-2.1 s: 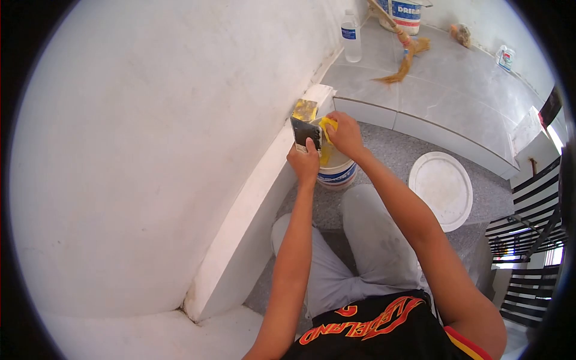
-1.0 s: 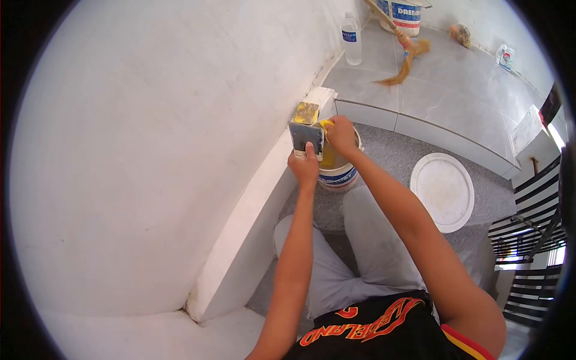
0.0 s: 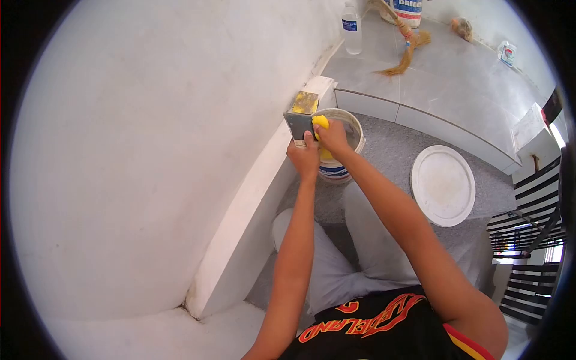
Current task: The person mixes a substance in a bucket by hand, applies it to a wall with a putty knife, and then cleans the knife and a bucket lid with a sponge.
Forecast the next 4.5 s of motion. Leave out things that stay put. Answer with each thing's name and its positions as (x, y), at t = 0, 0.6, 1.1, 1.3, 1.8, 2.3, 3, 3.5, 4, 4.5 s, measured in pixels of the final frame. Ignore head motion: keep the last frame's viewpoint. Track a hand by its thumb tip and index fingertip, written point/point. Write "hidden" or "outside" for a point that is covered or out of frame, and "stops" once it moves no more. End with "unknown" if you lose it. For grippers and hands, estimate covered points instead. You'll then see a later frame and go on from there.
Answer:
yellow sponge: (320, 123) (322, 122) hidden hidden hidden (319, 127) (326, 124) (326, 108) hidden hidden
right hand: (313, 123)/(318, 125) (317, 120)/(318, 124) (337, 154)/(336, 149) (336, 159)/(336, 153) (339, 146)/(337, 144) (325, 128)/(317, 121) (332, 125)/(327, 121) (330, 110)/(329, 105) (336, 149)/(334, 146) (340, 148)/(337, 144)

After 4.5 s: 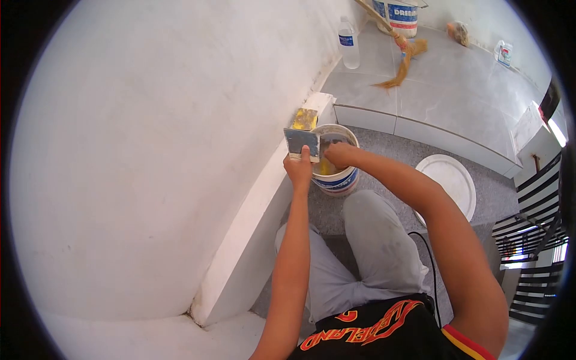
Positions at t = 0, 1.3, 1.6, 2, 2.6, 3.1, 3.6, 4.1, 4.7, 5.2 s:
dark metal putty knife: (302, 144) (309, 143) (309, 140) (329, 145) (299, 139) (294, 142) (285, 139) (288, 140) (304, 97) (312, 111)
yellow sponge: hidden (326, 154) (330, 149) (348, 131) (329, 147) (320, 161) (324, 165) (329, 170) stops
left hand: (305, 143)/(306, 145) (311, 146)/(310, 146) (310, 143)/(309, 143) (314, 157)/(308, 136) (296, 138)/(295, 141) (294, 141)/(292, 144) (280, 139)/(278, 138) (276, 139)/(280, 138) (303, 106)/(303, 102) (319, 123)/(310, 112)
right hand: (338, 162)/(336, 158) (334, 154)/(325, 151) (336, 145)/(330, 138) (339, 133)/(336, 121) (337, 147)/(325, 138) (333, 166)/(331, 157) (326, 170)/(326, 160) (368, 144)/(366, 141) (394, 173)/(391, 172) (475, 201)/(474, 199)

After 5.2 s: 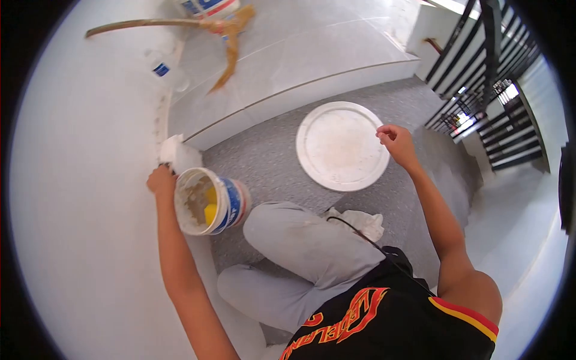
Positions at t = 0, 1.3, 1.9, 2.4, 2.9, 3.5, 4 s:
dark metal putty knife: (167, 167) (165, 173) (163, 179) stops
yellow sponge: (211, 213) (211, 213) (209, 223) (203, 220) (206, 205) (212, 177) (387, 141)
left hand: (178, 174)/(164, 170) (180, 174)/(162, 179) (164, 189)/(153, 190) (165, 192)/(155, 191) (163, 191)/(156, 191) (156, 209)/(146, 209) (310, 162)/(291, 159)
right hand: (379, 134)/(377, 132) (295, 220)/(289, 214) (212, 216)/(207, 214) (213, 217)/(206, 214) (208, 215)/(203, 212) (217, 186)/(199, 170) (386, 146)/(390, 130)

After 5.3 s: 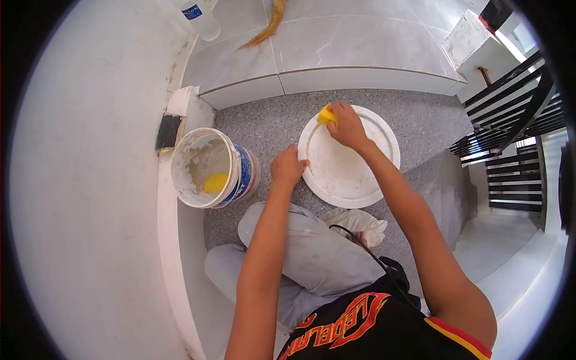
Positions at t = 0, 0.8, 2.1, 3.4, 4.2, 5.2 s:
yellow sponge: (327, 116) (373, 147) (314, 116) (364, 131) (336, 160) (334, 189)
left hand: (307, 161)/(296, 149) (287, 133)/(282, 133) (307, 152)/(297, 146) (305, 152)/(292, 154) (307, 151)/(293, 149) (307, 150)/(296, 150)
right hand: (332, 118)/(331, 109) (378, 149)/(376, 137) (320, 119)/(317, 111) (366, 139)/(363, 130) (344, 164)/(341, 162) (342, 184)/(334, 180)

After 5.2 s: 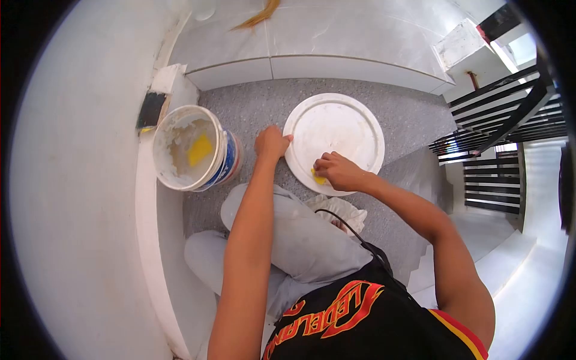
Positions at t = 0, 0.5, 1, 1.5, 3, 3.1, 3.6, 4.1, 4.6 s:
yellow sponge: (319, 175) (336, 155) (345, 117) (355, 123) (320, 145) (326, 168) (334, 155) (333, 128) (303, 163)
right hand: (327, 171)/(319, 167) (345, 160)/(340, 156) (356, 122)/(350, 112) (359, 128)/(357, 123) (331, 145)/(323, 140) (335, 165)/(327, 161) (344, 157)/(339, 151) (341, 131)/(338, 120) (315, 163)/(300, 156)

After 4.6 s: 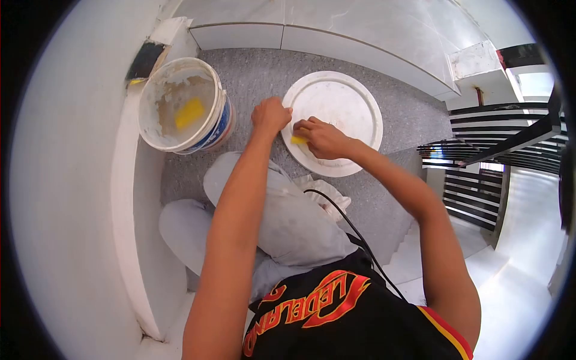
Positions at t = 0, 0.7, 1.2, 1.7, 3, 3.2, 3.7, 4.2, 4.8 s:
yellow sponge: (299, 139) (324, 161) (322, 165) (339, 127) (183, 119) (179, 126) (172, 117) (257, 62) (362, 132)
white round bucket lid: (331, 123) (331, 123) (330, 123) (327, 125) (323, 149) (327, 141) (324, 146) (333, 130) (332, 126)
left hand: (290, 108)/(277, 103) (290, 109)/(278, 106) (290, 109)/(278, 103) (294, 105)/(276, 102) (290, 128)/(284, 124) (290, 124)/(283, 116) (286, 125)/(279, 122) (285, 124)/(278, 120) (289, 126)/(273, 116)
right hand: (311, 141)/(297, 132) (338, 164)/(317, 157) (333, 163)/(321, 160) (338, 127)/(333, 119) (191, 122)/(191, 114) (188, 128)/(188, 119) (180, 122)/(183, 107) (262, 69)/(250, 45) (362, 140)/(363, 137)

